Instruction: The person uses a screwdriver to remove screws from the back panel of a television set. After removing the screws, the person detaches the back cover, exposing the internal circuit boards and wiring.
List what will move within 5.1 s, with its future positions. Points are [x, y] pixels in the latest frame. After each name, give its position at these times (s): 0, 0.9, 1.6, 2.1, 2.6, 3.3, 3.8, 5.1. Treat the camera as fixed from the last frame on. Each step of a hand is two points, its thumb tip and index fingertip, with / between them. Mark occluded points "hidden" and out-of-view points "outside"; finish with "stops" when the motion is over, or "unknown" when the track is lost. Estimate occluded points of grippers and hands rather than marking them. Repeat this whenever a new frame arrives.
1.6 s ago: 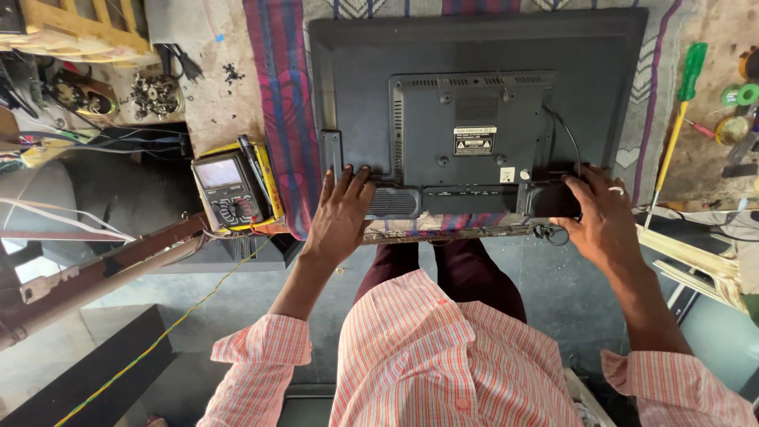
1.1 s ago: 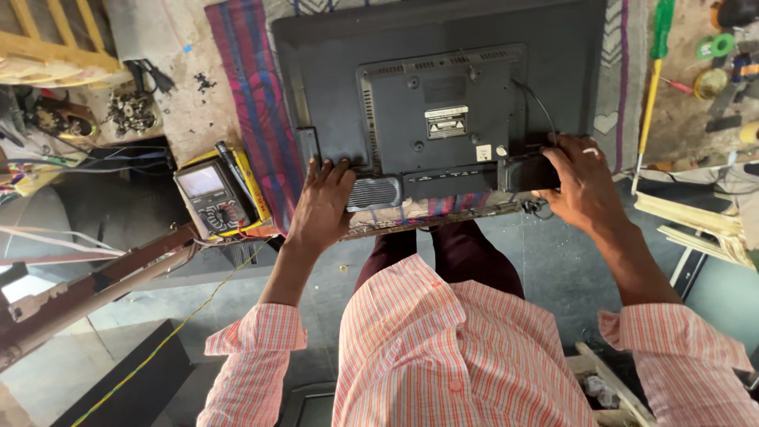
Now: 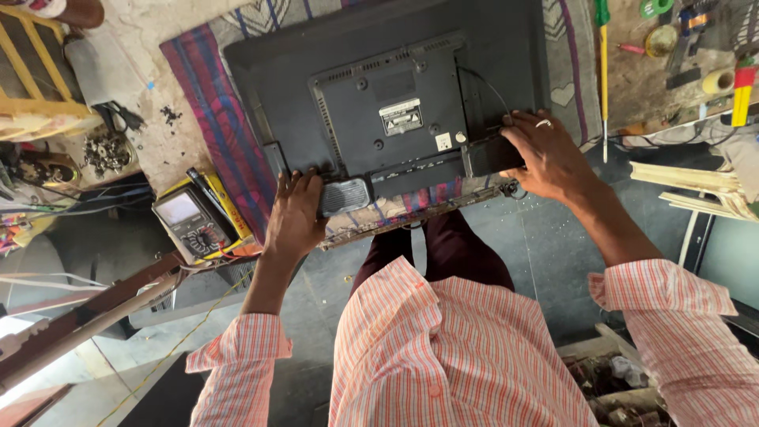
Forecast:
right hand: [504, 174]/[506, 127] [509, 174]/[510, 131] [505, 170]/[506, 126] [540, 168]/[548, 105] [525, 169]/[534, 122] [526, 166]/[533, 124] [528, 168]/[527, 112] [531, 162]/[535, 118]

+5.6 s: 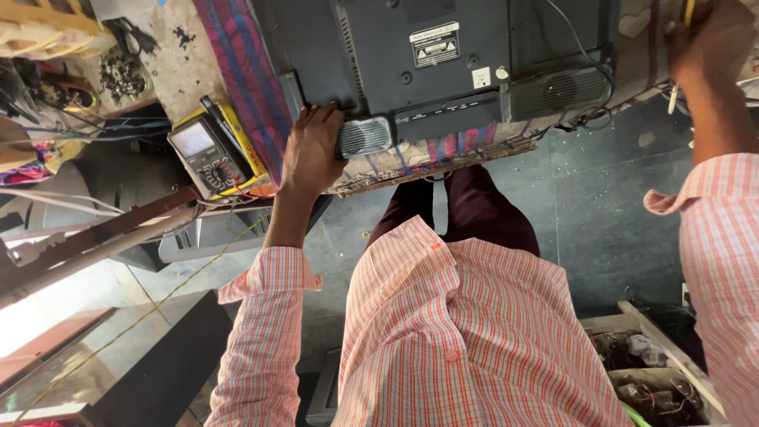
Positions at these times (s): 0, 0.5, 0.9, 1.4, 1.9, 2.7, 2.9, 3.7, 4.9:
green-handled screwdriver with yellow shaft: [689, 14] [674, 63] [505, 108] [463, 117] [514, 118] [552, 152] [578, 143] [718, 36] outside
left hand: [344, 159]/[341, 118] [336, 155]/[341, 117] [335, 157]/[341, 117] [331, 159]/[340, 116] [334, 155]/[341, 116] [336, 150]/[344, 116] stops
right hand: [688, 26]/[706, 20] [678, 35]/[699, 26] [443, 108]/[448, 102] [415, 115]/[417, 108] [453, 106]/[460, 101] [501, 120]/[507, 117] [514, 115]/[525, 111] [606, 41]/[615, 39] outside

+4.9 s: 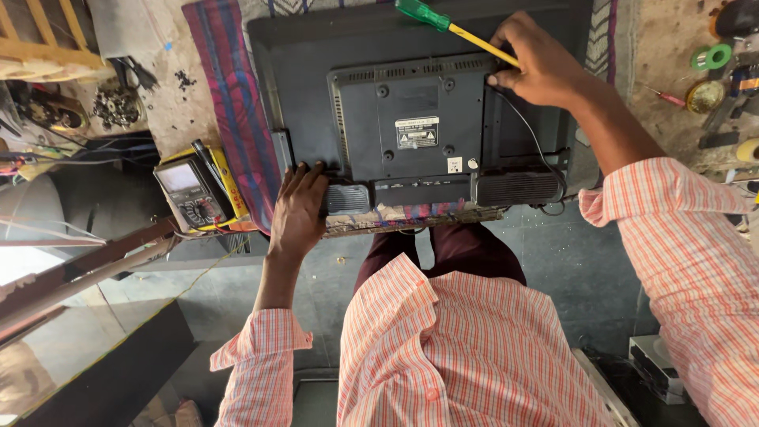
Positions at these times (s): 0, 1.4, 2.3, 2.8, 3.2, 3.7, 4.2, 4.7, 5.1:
green-handled screwdriver with yellow shaft: [489, 47] [562, 148] [534, 143] [531, 140] [530, 149] [532, 146] [549, 138] [564, 152] [610, 191]
black flat-screen television: [417, 102] [417, 102] [418, 99] [425, 96] [424, 102] [418, 116] [423, 116] [427, 128] [430, 130]
left hand: [317, 205]/[324, 177] [325, 209]/[326, 172] [331, 207]/[336, 168] [331, 203]/[342, 164] [325, 205]/[330, 163] [321, 211]/[326, 162] [325, 203]/[327, 175] [326, 207]/[340, 162] [324, 207]/[339, 165]
right hand: [491, 81]/[498, 46] [540, 204]/[568, 158] [543, 201]/[547, 146] [538, 200]/[543, 148] [541, 207]/[537, 158] [540, 208]/[541, 151] [549, 199]/[548, 142] [553, 202]/[557, 143] [567, 213]/[561, 209]

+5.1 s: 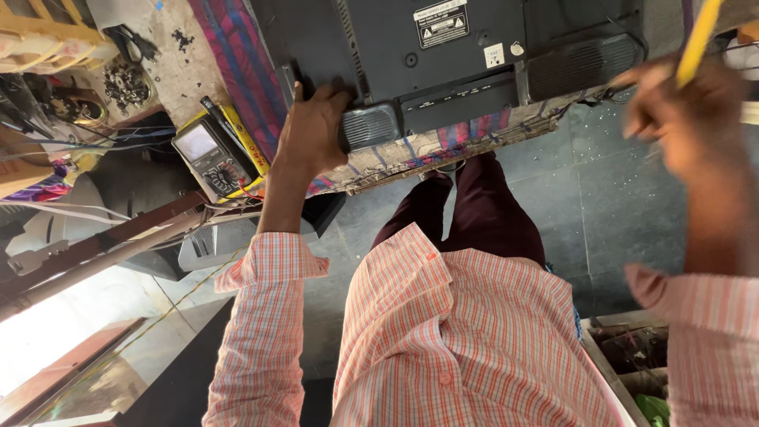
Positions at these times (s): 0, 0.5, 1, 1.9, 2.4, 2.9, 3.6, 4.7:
green-handled screwdriver with yellow shaft: [697, 42] [427, 130] [414, 127] [555, 75] [550, 75] [534, 78] [510, 98] [536, 77]
right hand: [637, 90]/[627, 90] [444, 135]/[440, 134] [451, 132]/[433, 101] [490, 81]/[494, 79] [486, 78]/[490, 76] [472, 86]/[486, 83] [456, 91]/[460, 45] [486, 87]/[494, 47]

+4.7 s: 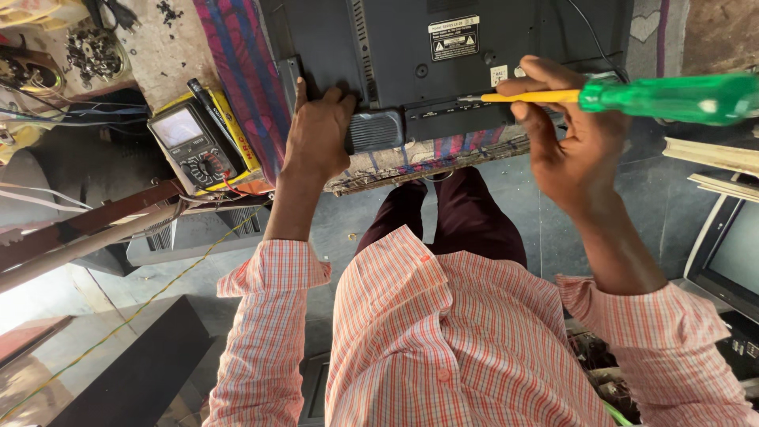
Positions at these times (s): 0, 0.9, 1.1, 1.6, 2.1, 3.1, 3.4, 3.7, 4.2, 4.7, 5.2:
green-handled screwdriver with yellow shaft: [563, 96] [644, 53] outside [708, 1] [701, 4] stops
black TV back cover with speaker grilles: [452, 55] [452, 55] [452, 55] [452, 55] [452, 55] [456, 59] [463, 56] [470, 76] [478, 62] [467, 81] [540, 107]
black power cord: [605, 59] [605, 59] [605, 59] [605, 59] [605, 59] [605, 59] [605, 59] [605, 59] [605, 59] [604, 160] [736, 150]
left hand: [335, 148]/[352, 103] [412, 116]/[410, 104] [286, 68]/[284, 75] [206, 66]/[207, 63] [308, 98]/[281, 65] [361, 159]/[356, 107] [364, 157]/[360, 106] [367, 176]/[364, 127] [383, 167]/[378, 117] [374, 176]/[371, 124] [409, 187]/[416, 133]
right hand: [516, 100]/[533, 64] [534, 85]/[556, 38] [712, 3]/outside [681, 20]/[692, 8] [566, 136]/[586, 67] [558, 137]/[575, 79] [567, 140]/[589, 81] [564, 152]/[584, 96] [610, 133]/[644, 51] [611, 154]/[625, 114] [650, 123]/[657, 118]

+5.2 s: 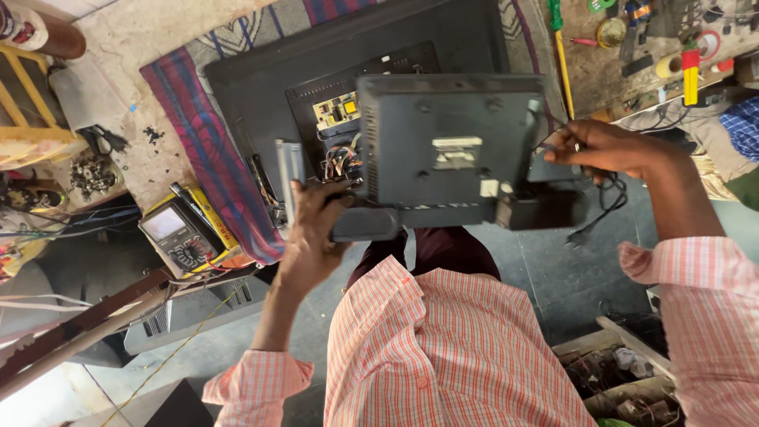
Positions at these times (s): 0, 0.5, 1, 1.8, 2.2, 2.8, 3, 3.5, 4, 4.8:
black TV back cover with speaker grilles: [451, 164] [450, 227] [445, 232] [453, 237] [449, 234] [459, 239] [458, 243] [458, 240] [465, 239] [467, 233]
black power cord: [599, 180] [527, 180] [510, 184] [493, 166] [488, 163] [487, 201] stops
left hand: [355, 242]/[350, 199] [358, 274]/[359, 252] [364, 279]/[358, 267] [349, 254]/[363, 247] [354, 250]/[365, 247] [363, 249]/[362, 245] [360, 247]/[370, 243] [363, 243]/[370, 241] [364, 241]/[369, 239] [367, 239]/[368, 239]
right hand: [547, 163]/[555, 157] [543, 226]/[533, 212] [526, 239]/[513, 217] [550, 237]/[514, 205] [565, 218]/[516, 190] [471, 163]/[470, 157] [439, 161]/[447, 157] [440, 154]/[444, 152] [417, 154]/[405, 138] [418, 150]/[420, 147]

